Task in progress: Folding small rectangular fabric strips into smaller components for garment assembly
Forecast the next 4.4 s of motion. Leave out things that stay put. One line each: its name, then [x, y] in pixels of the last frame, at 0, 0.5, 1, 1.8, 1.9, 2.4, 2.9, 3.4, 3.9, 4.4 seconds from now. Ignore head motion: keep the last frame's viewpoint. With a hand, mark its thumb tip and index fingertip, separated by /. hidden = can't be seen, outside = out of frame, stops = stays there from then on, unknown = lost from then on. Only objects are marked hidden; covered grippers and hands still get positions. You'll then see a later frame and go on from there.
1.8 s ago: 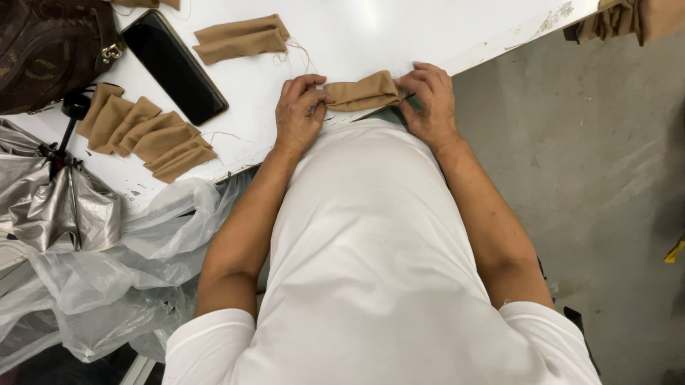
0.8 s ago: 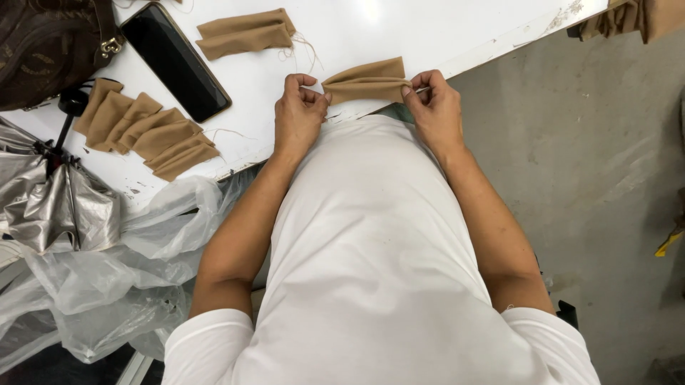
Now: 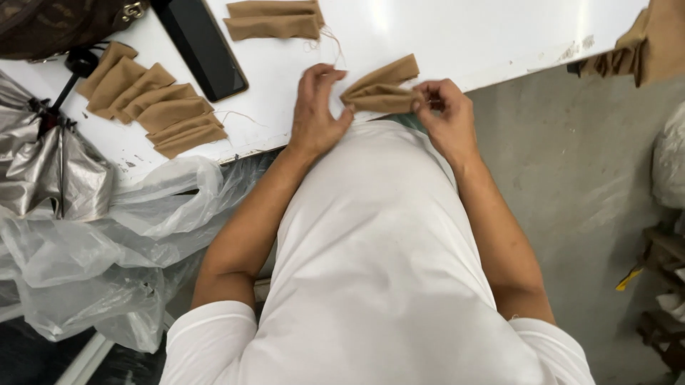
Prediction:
tan fabric strip: [381, 101] [341, 106] [240, 138] [202, 138] [203, 140] [188, 143] stops
tan fabric strip: [385, 74] [385, 74] [385, 74] [385, 74] [385, 74] [383, 75] [295, 36] [281, 31] stops
left hand: [349, 109]/[346, 75] [313, 131]/[311, 119] [207, 150]/[210, 149] [167, 146]/[156, 145] [162, 146]/[156, 146] [323, 103]/[306, 94] [260, 46]/[256, 35] outside unknown
right hand: [416, 100]/[413, 92] [360, 90]/[360, 77] [251, 123]/[257, 123] [259, 124]/[255, 117] [311, 99]/[300, 91] [403, 55]/[412, 30] [322, 39]/[335, 11] [407, 30]/[411, 16] [409, 32]/[407, 28] [408, 33]/[404, 30]

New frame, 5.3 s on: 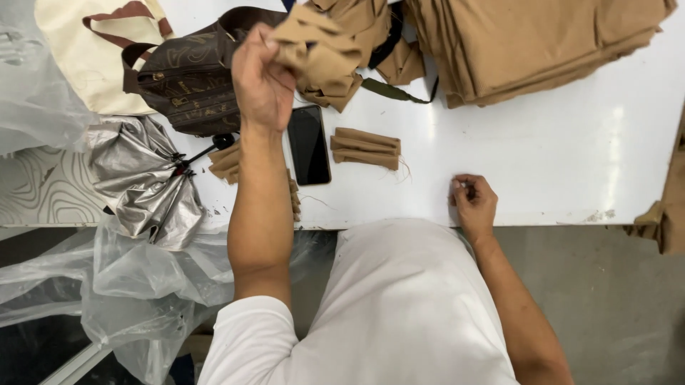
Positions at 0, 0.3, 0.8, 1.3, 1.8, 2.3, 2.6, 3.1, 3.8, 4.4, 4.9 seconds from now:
tan fabric strip: [310, 48] [391, 160] [461, 210] [483, 217] [478, 220] [467, 209] [468, 214] [489, 229] [481, 223] [466, 232] [367, 179]
left hand: [275, 46]/[273, 56] [359, 145]/[361, 148] [426, 194]/[427, 197] [462, 206]/[461, 184] [477, 217]/[473, 181] [427, 212]/[444, 204] [458, 226]/[456, 222] [493, 214]/[494, 216] [468, 205]/[468, 223] [434, 222]/[434, 223] [344, 180]/[339, 172]
right hand: [457, 184]/[456, 180] [441, 202]/[444, 170] [511, 202]/[494, 208] [536, 215]/[533, 199] [490, 219]/[481, 202] [510, 215]/[498, 211] [490, 224]/[485, 222] [502, 234]/[493, 220] [517, 226]/[504, 223] [508, 228]/[498, 227] [396, 187]/[392, 174]

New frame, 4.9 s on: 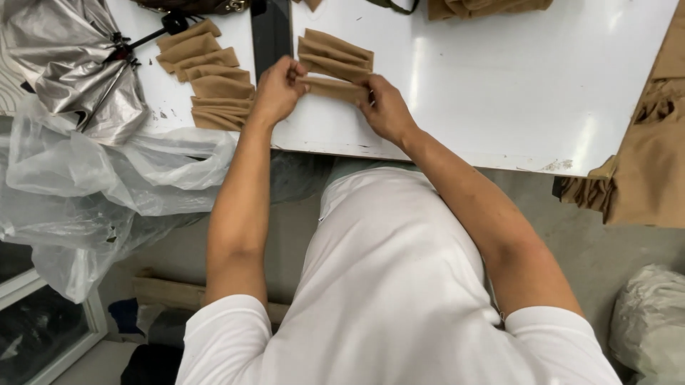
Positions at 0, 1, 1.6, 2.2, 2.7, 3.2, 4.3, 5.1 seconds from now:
tan fabric strip: hidden hidden outside [393, 132] [436, 159] [437, 145] [454, 153] [422, 136]
left hand: [308, 88]/[303, 77] [309, 22]/outside outside [388, 126]/[410, 120] [401, 162]/[412, 142] [398, 119]/[400, 124] [401, 150]/[425, 124] [396, 134]/[390, 130]
right hand: [361, 100]/[358, 86] [358, 76]/[364, 38] [443, 104]/[451, 87] [398, 121]/[401, 111] [493, 150]/[481, 164] [470, 140]/[461, 153] [518, 131]/[501, 156] [447, 144]/[447, 138]

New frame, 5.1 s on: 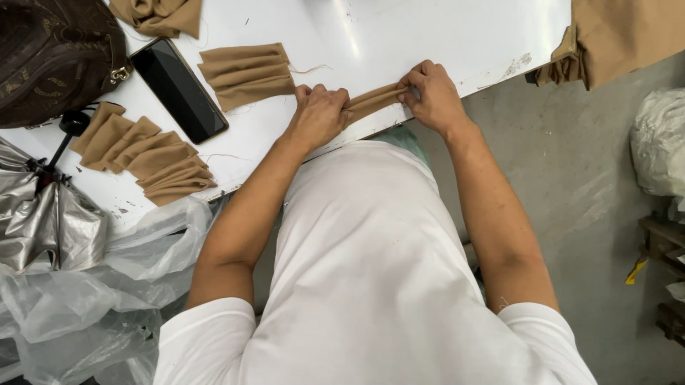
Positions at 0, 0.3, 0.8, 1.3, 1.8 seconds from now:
tan fabric strip: [375, 101] [372, 98] [259, 154] [202, 206] [192, 169]
left hand: [348, 111]/[341, 110] [347, 110]/[344, 91] [238, 170]/[229, 165] [174, 211]/[173, 211] [175, 175]/[175, 175]
right hand: [403, 96]/[400, 89] [398, 95]/[406, 83] [287, 144]/[283, 132] [220, 202]/[208, 196] [208, 168]/[187, 155]

